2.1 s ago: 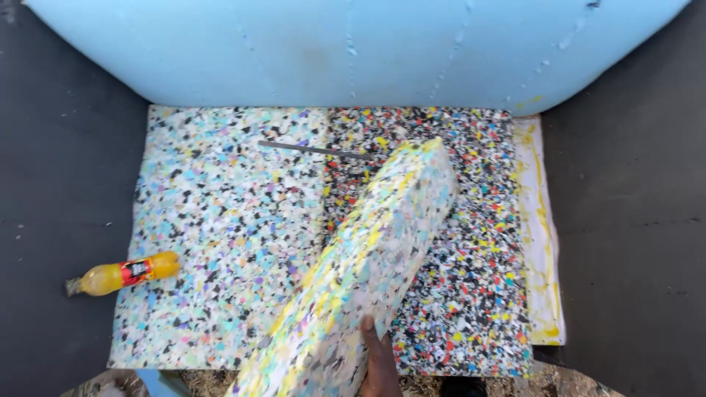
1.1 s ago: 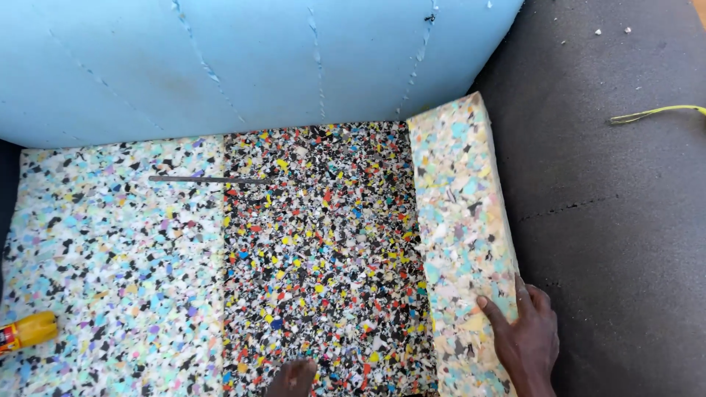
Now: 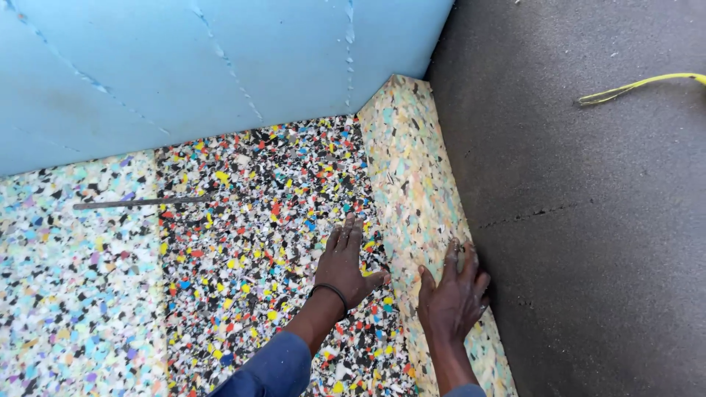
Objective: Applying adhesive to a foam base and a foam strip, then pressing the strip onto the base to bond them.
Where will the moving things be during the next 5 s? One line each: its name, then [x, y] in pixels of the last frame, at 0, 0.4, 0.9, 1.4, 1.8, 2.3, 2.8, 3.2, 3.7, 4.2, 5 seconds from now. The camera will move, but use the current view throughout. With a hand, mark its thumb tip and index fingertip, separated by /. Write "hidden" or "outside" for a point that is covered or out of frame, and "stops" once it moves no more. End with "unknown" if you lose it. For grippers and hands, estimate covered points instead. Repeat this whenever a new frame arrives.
pastel speckled foam strip: [428, 232] [426, 228] [421, 224] [419, 214] [420, 209] [419, 213] [413, 206] stops
left hand: [388, 276]/[359, 221] [361, 299]/[339, 236] [349, 305]/[340, 243] [356, 309]/[339, 242] [350, 300]/[337, 241] [347, 292]/[339, 240] [347, 207]/[351, 145] [341, 198]/[347, 139] [339, 185]/[360, 130] [335, 179]/[350, 142] [339, 180]/[354, 144]
right hand: [425, 267]/[456, 241] [418, 271]/[458, 240] [414, 228]/[454, 200] [402, 220]/[444, 180] [414, 213]/[426, 174] [406, 208]/[430, 165] [397, 191]/[432, 151] [387, 152]/[422, 121] [393, 142]/[424, 112] [393, 135]/[385, 112] [385, 135]/[391, 122]

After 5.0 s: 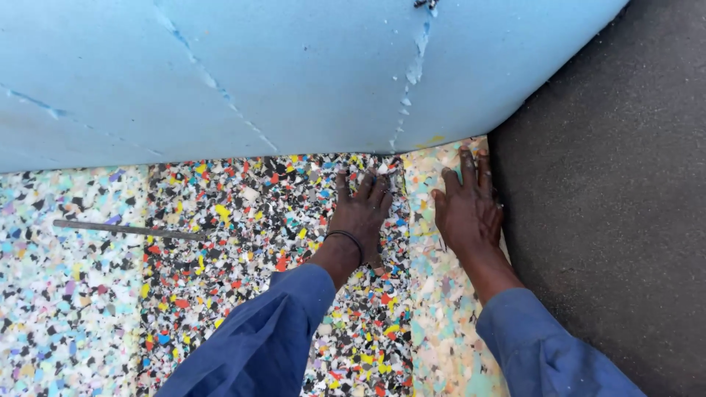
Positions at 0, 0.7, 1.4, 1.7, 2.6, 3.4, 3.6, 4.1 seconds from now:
pastel speckled foam strip: [457, 289] [459, 288] [460, 295] [465, 308] [460, 297] stops
left hand: [366, 238]/[392, 196] [368, 243]/[403, 187] [370, 255]/[405, 186] [379, 266]/[403, 182] [393, 261]/[391, 232] [393, 233]/[376, 206] [393, 232]/[377, 206] [405, 235]/[377, 208]
right hand: [435, 190]/[446, 173] [453, 186]/[474, 149] [439, 200]/[479, 151] [453, 313]/[503, 268] [467, 301]/[493, 274] [430, 268]/[457, 222] [441, 268]/[457, 221] [430, 264]/[457, 218]

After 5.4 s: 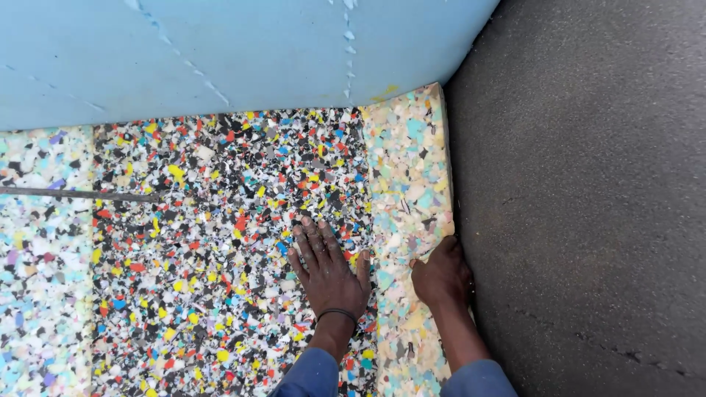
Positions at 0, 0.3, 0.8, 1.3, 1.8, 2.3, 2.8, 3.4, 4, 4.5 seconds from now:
pastel speckled foam strip: [417, 245] [415, 242] [413, 233] [415, 230] [413, 221] [418, 228] [419, 223] [415, 243] [422, 251] [422, 249]
left hand: [366, 249]/[321, 221] [366, 251]/[321, 222] [367, 247]/[320, 218] [365, 248]/[320, 218] [365, 247]/[319, 216] [367, 248]/[321, 217] [367, 247]/[320, 217] [363, 246]/[323, 220] [367, 311]/[321, 274] [360, 309]/[324, 274]
right hand: [415, 259]/[454, 238] [420, 249]/[468, 217] [427, 173]/[455, 166] [406, 188]/[459, 161] [392, 139]/[412, 107] [401, 139]/[418, 107] [388, 113]/[425, 99] [398, 321]/[445, 271] [412, 312]/[438, 268] [409, 311]/[437, 268]

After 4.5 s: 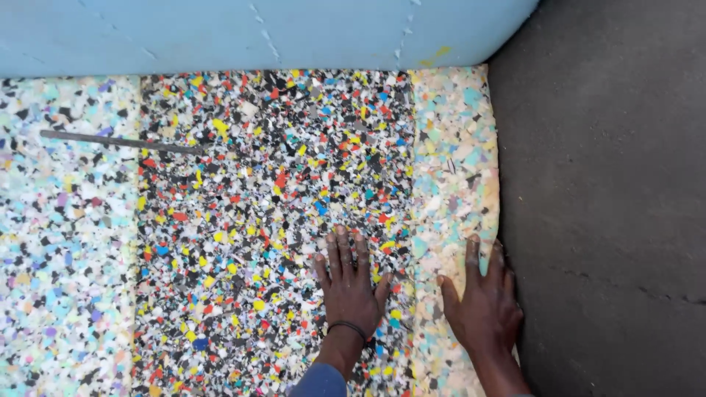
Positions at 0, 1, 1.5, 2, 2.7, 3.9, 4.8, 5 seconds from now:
pastel speckled foam strip: [456, 216] [451, 225] [452, 220] [455, 231] [458, 229] [457, 235] [447, 245] [462, 252]
left hand: [390, 272]/[357, 235] [403, 310]/[404, 278] [404, 309]/[407, 273] [406, 313]/[409, 279] [407, 391]/[411, 349] outside/[401, 369] outside/[405, 367] [400, 365]/[396, 324]
right hand: [439, 275]/[470, 235] [453, 286]/[475, 251] [440, 278]/[477, 244] [439, 353]/[513, 336] [449, 349]/[508, 331] outside/[488, 379] outside [483, 376]/[513, 345]

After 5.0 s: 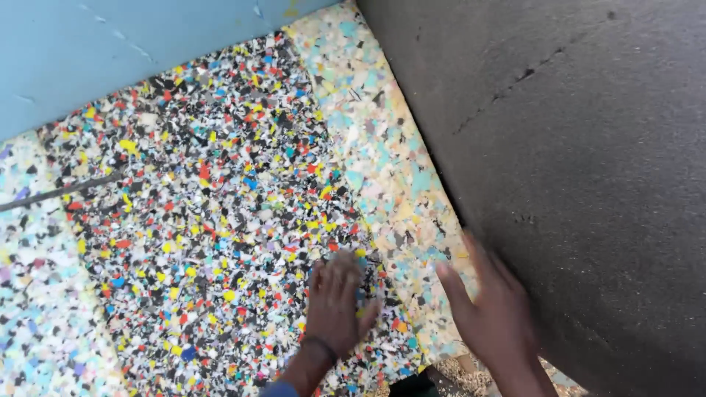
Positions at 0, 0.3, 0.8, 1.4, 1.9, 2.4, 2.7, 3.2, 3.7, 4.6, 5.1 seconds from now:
pastel speckled foam strip: [386, 165] [384, 161] [385, 159] [365, 138] [373, 138] [374, 146] [372, 139] [366, 126] [370, 139] [372, 141] [377, 153]
left hand: [378, 295]/[362, 261] [365, 253]/[329, 210] [362, 253]/[327, 208] [363, 251]/[326, 205] [362, 248]/[325, 201] [362, 250]/[326, 205] [337, 190]/[332, 158] [336, 179]/[321, 162] [340, 175]/[299, 146] [346, 178]/[303, 149] [362, 226]/[326, 199]
right hand: [441, 266]/[467, 232] [404, 219]/[443, 191] [412, 215]/[438, 198] [376, 145]/[398, 109] [368, 122]/[384, 95] [363, 148]/[366, 110] [344, 145]/[336, 116] [343, 140]/[334, 111] [346, 148]/[340, 117] [354, 170]/[348, 138] [383, 230]/[378, 199]

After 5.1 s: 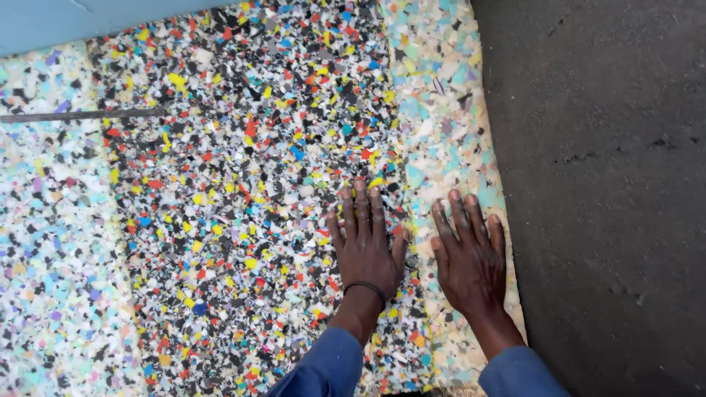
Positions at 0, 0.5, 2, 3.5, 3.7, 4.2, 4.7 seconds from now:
pastel speckled foam strip: [448, 154] [454, 149] [449, 173] [441, 127] [440, 131] [440, 132] [443, 120]
left hand: [409, 229]/[378, 190] [407, 230]/[377, 190] [481, 342]/[504, 285] [373, 240]/[337, 136] [371, 241]/[337, 136] [365, 239]/[338, 141] [346, 204]/[336, 120]
right hand: [432, 240]/[435, 205] [449, 271]/[476, 228] [478, 356]/[499, 339] [425, 160]/[476, 107] [420, 154]/[465, 87] [422, 152]/[458, 92] [416, 88]/[458, 32]

